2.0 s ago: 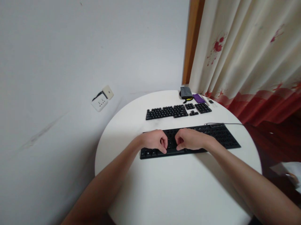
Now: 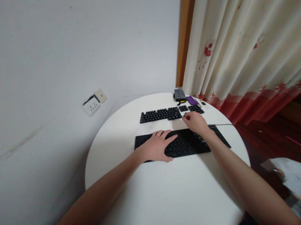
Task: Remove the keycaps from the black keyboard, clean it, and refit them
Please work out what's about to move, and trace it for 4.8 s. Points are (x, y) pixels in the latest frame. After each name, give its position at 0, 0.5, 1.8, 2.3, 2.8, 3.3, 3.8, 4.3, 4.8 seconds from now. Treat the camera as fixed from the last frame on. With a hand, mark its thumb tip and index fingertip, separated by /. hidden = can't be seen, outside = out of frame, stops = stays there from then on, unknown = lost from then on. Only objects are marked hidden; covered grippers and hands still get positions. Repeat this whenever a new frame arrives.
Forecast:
black keyboard: (182, 143) (177, 147) stops
black keycap: hidden hidden hidden (163, 131) (170, 142) (173, 153) (173, 156) hidden hidden
black keycap: hidden (175, 117) (174, 120) (175, 122) (176, 121) (178, 119) (178, 122) (179, 150) hidden
left hand: (171, 160)/(177, 135) (168, 135)/(168, 127) (168, 128)/(168, 128) (165, 133)/(165, 132) (173, 143)/(173, 143) (175, 157)/(177, 156) (173, 157)/(176, 160) (176, 161)/(174, 159) (175, 161)/(172, 160)
right hand: (183, 117)/(186, 122) (176, 121)/(174, 117) (177, 122)/(173, 120) (176, 123)/(174, 122) (178, 121)/(175, 120) (178, 122)/(177, 119) (178, 123)/(176, 121) (183, 153)/(180, 154) (183, 157)/(182, 158)

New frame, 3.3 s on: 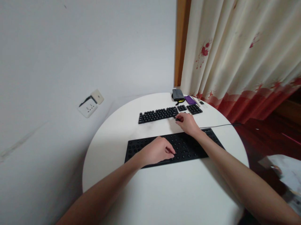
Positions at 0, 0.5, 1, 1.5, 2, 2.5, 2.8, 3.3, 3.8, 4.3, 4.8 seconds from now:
black keyboard: (175, 147) (175, 147) (175, 147) (175, 147) (175, 147) (175, 147) (175, 147) (175, 147) (181, 144) stops
black keycap: (177, 119) (176, 122) (178, 150) hidden hidden hidden hidden hidden hidden hidden hidden
left hand: (174, 157)/(176, 156) (172, 158)/(175, 160) (175, 161)/(173, 160) (174, 161)/(171, 160) (174, 161)/(169, 158) (174, 162)/(170, 157) (175, 159)/(171, 156) (163, 168)/(174, 138) (173, 158)/(175, 136) (170, 135)/(170, 133) (165, 132)/(165, 130)
right hand: (177, 122)/(175, 119) (176, 123)/(174, 121) (182, 154)/(178, 154) (182, 157)/(181, 158) (179, 163)/(180, 153) (178, 164)/(176, 151) (180, 163)/(179, 151) (180, 147)/(182, 145) (181, 118)/(179, 117) (174, 120)/(175, 116) (168, 129)/(168, 125)

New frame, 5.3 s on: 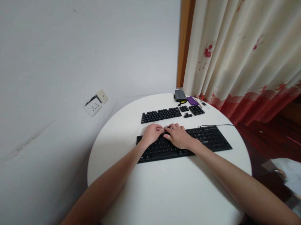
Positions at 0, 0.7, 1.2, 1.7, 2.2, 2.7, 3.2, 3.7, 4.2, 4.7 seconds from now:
black keycap: hidden (165, 129) (166, 128) (166, 124) (165, 124) (169, 127) (188, 146) (191, 150) (190, 147) (192, 150)
black keycap: hidden hidden hidden (168, 126) (169, 123) (178, 116) (183, 115) stops
left hand: (164, 130)/(164, 129) (164, 130)/(164, 131) (165, 130)/(165, 129) (164, 125)/(165, 124) (164, 126)/(164, 124) (167, 129)/(169, 127) (188, 147)/(190, 146) (191, 150)/(194, 150) (190, 148)/(192, 149) (191, 151)/(195, 149)
right hand: (164, 135)/(164, 129) (166, 131)/(164, 125) (169, 130)/(166, 128) (168, 125)/(169, 125) (168, 127)/(168, 123) (177, 118)/(177, 116) (182, 116)/(182, 115) stops

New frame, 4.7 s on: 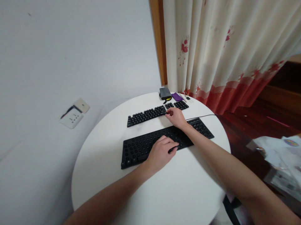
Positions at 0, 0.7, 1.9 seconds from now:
black keycap: (166, 113) (165, 115) (182, 143)
left hand: (176, 148)/(180, 145) (169, 148)/(179, 145) (172, 150)/(178, 149)
right hand: (166, 115)/(166, 113) (166, 116)/(165, 115) (185, 145)/(181, 143)

